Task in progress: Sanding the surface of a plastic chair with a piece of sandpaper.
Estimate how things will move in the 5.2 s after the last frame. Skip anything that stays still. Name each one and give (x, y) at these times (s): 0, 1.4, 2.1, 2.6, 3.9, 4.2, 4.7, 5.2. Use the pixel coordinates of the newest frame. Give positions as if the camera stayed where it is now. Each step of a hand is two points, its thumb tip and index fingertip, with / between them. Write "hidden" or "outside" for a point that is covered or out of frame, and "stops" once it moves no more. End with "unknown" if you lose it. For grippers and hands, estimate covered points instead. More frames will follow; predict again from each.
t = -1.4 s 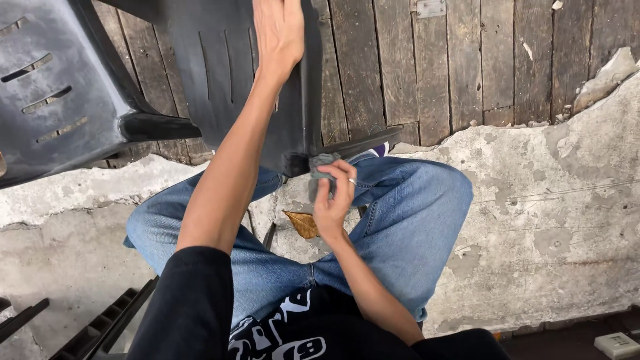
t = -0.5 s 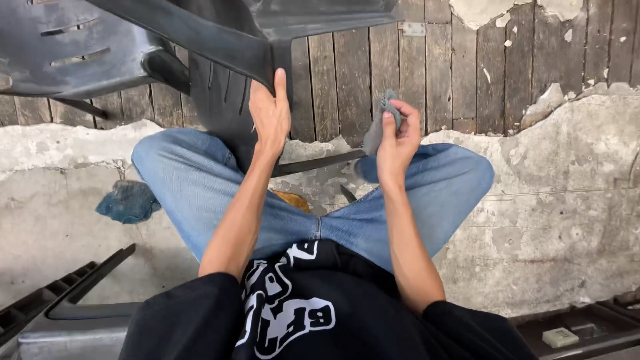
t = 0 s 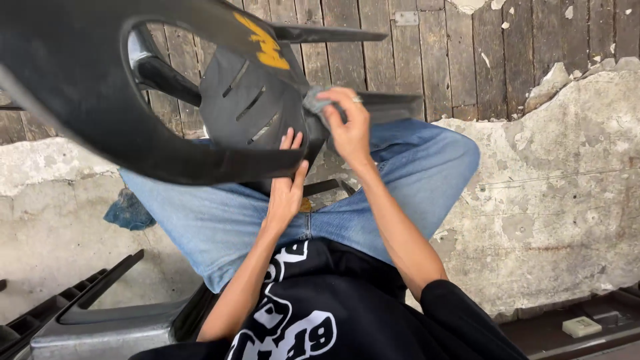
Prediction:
black plastic chair with yellow mark: (250, 100) (228, 82) (223, 86) (222, 96) (244, 91) (245, 85) (253, 84) (248, 95)
gray-blue sandpaper piece: (318, 100) (268, 82) (342, 100) (353, 107) (384, 104) (348, 107) (381, 98) (389, 109)
left hand: (304, 159)/(295, 132) (235, 62)/(269, 65) (234, 77)/(250, 74) (222, 90)/(237, 89) (323, 94)/(317, 91) (319, 95)/(315, 92) (321, 91)/(317, 89) (319, 98)/(316, 97)
right hand: (334, 104)/(332, 91) (279, 103)/(275, 89) (341, 109)/(338, 98) (341, 115)/(341, 105) (380, 111)/(380, 102) (352, 112)/(353, 106) (384, 103)/(386, 99) (389, 113)/(393, 110)

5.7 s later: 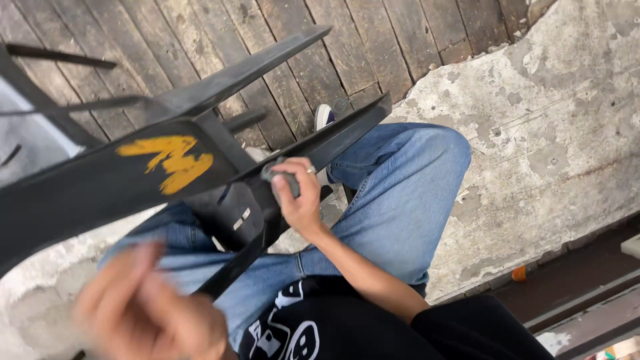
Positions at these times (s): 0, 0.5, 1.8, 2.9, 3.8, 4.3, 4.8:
black plastic chair with yellow mark: (220, 185) (176, 285) (210, 215) (220, 166) (209, 177) stops
gray-blue sandpaper piece: (279, 175) (263, 130) (287, 147) (296, 144) (295, 186) (289, 186) (306, 188)
left hand: (155, 269)/(137, 262) outside outside (280, 197)/(269, 188) (304, 201)/(287, 185) (298, 202)/(287, 164) (308, 199)/(295, 160)
right hand: (277, 177)/(279, 169) (275, 126)/(275, 114) (291, 123)/(286, 99) (302, 148)/(295, 135) (313, 190)/(305, 148) (310, 199)/(310, 168) (352, 163)/(298, 166)

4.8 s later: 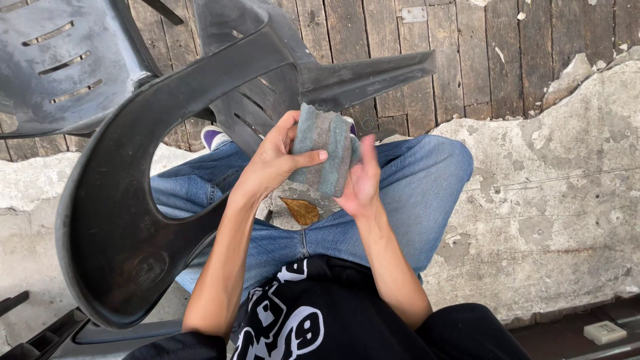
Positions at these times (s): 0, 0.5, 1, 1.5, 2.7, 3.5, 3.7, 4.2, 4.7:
black plastic chair with yellow mark: (260, 90) (188, 85) (252, 98) (260, 110) (266, 90) (244, 80) (255, 81) (259, 81) (262, 72)
gray-blue sandpaper piece: (323, 150) (365, 68) (342, 80) (314, 128) (376, 88) (363, 76) (377, 95) (400, 86) (392, 91)
left hand: (326, 157)/(320, 122) (228, 110)/(214, 83) (287, 151)/(277, 121) (286, 166)/(256, 144) (294, 72)/(308, 92) (286, 86)/(278, 86) (285, 106)/(281, 106) (289, 104)/(281, 104) (282, 79)/(274, 78)
right hand: (371, 136)/(319, 131) (364, 80)/(367, 55) (353, 97)/(346, 67) (318, 142)/(315, 131) (363, 100)/(373, 95) (362, 91)/(363, 76) (369, 110)/(373, 98) (403, 92)/(405, 84) (387, 108)/(383, 101)

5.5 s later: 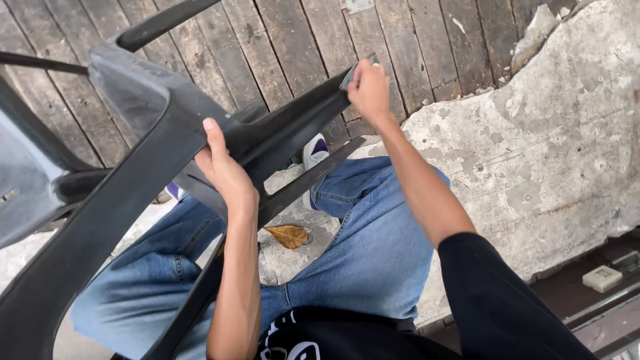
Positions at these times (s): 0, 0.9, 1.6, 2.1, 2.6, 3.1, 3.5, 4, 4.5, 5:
black plastic chair with yellow mark: (175, 145) (180, 153) (202, 156) (215, 156) (174, 330) (193, 294) (212, 252) (216, 288) (206, 294) outside
gray-blue sandpaper piece: (353, 77) (254, 100) (240, 112) (262, 119) (262, 141) (230, 150) (148, 242) (224, 97) (176, 270) (210, 359)
left hand: (204, 124)/(205, 116) (159, 150)/(188, 141) (220, 156)/(240, 140) (241, 154)/(252, 138) outside outside outside outside outside outside
right hand: (355, 82)/(359, 77) (268, 93)/(265, 80) (246, 112)/(238, 103) (270, 114)/(268, 109) (262, 125)/(265, 125) (229, 135)/(210, 107) (174, 258)/(130, 217) (230, 94)/(209, 65) (179, 312)/(120, 265) outside

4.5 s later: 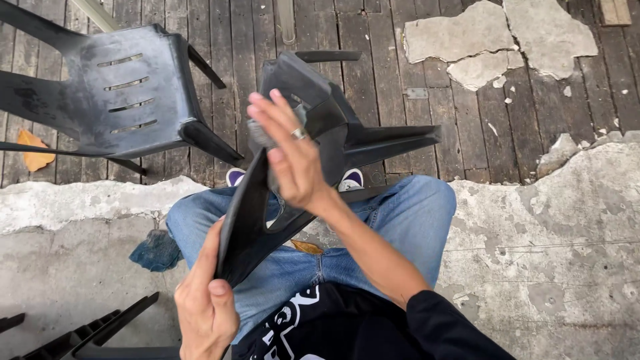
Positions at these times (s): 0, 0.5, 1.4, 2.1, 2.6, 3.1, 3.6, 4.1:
black plastic chair with yellow mark: (295, 140) (266, 153) (287, 141) (288, 143) (292, 111) (279, 121) (270, 137) (267, 143)
gray-blue sandpaper piece: (285, 120) (252, 222) (303, 208) (340, 147) (303, 174) (282, 204) (315, 119) (324, 133)
left hand: (217, 271)/(216, 218) (162, 250)/(198, 176) (271, 204)/(248, 158) (223, 203)/(192, 171) (170, 199)/(184, 165) (284, 166)/(256, 160) (310, 160)/(309, 163) (316, 171)/(315, 174)
right hand: (276, 143)/(257, 106) (216, 267)/(217, 219) (266, 243)/(283, 203) (340, 137)/(339, 135) (306, 155)/(308, 153) (282, 181)/(273, 185) (314, 116)/(329, 94) (323, 135)/(337, 112)

